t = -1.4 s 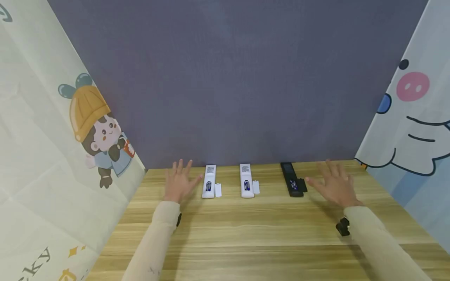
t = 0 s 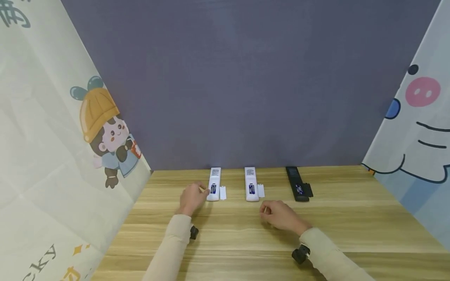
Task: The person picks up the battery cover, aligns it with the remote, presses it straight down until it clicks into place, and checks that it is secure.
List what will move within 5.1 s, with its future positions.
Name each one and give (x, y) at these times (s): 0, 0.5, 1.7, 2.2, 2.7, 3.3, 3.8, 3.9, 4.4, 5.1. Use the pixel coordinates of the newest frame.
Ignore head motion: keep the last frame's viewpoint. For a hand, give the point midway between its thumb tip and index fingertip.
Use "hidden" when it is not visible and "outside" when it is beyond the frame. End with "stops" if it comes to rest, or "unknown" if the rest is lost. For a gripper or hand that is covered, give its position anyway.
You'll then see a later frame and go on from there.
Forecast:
left hand: (209, 191) (209, 191) (212, 185) (215, 185) (215, 184) (216, 183) (215, 183) (214, 183) stops
right hand: (262, 217) (241, 212) (227, 196) (226, 191) stops

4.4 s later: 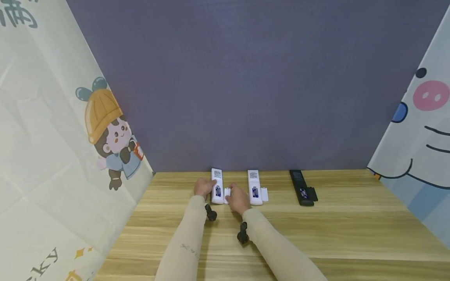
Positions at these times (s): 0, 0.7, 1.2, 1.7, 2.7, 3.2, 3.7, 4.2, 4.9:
white battery cover: (227, 194) (228, 195) (228, 195) (228, 193) (225, 190) (223, 190) (220, 189) (218, 190) (221, 185)

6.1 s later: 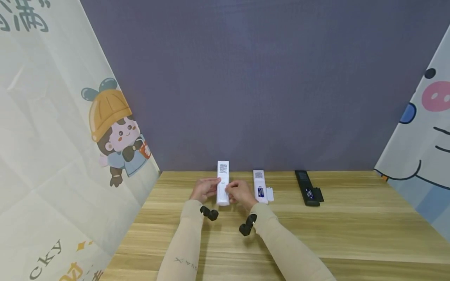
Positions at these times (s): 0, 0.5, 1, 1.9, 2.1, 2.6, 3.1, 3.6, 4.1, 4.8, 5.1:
left hand: (222, 181) (222, 181) (222, 181) (223, 184) (223, 184) (220, 189) (219, 187) (220, 188) (219, 190) stops

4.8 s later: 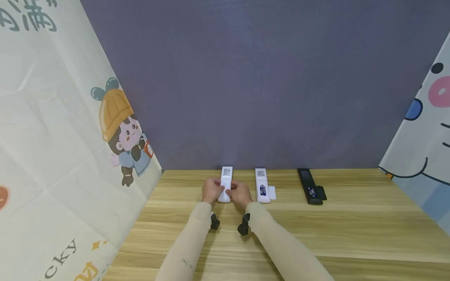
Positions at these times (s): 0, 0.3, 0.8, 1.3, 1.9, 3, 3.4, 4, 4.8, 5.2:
left hand: (224, 186) (224, 187) (224, 187) (223, 187) (229, 174) (259, 176) (263, 178) (266, 181) stops
right hand: (229, 188) (229, 189) (228, 189) (229, 191) (244, 180) (277, 183) (277, 183) (277, 185) (277, 185) (277, 190)

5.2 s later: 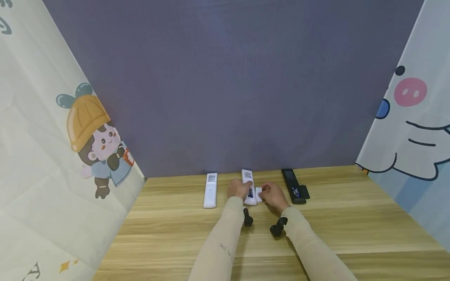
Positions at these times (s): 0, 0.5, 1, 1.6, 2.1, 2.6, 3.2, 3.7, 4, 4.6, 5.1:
white battery cover: (259, 194) (259, 195) (259, 194) (260, 193) (259, 192) (258, 191) (257, 188) (256, 187) (253, 191) (250, 193) (248, 195)
right hand: (263, 194) (264, 193) (264, 192) (265, 191) (265, 190) (264, 188) (263, 184) (262, 182) (260, 186) (257, 188) (255, 189)

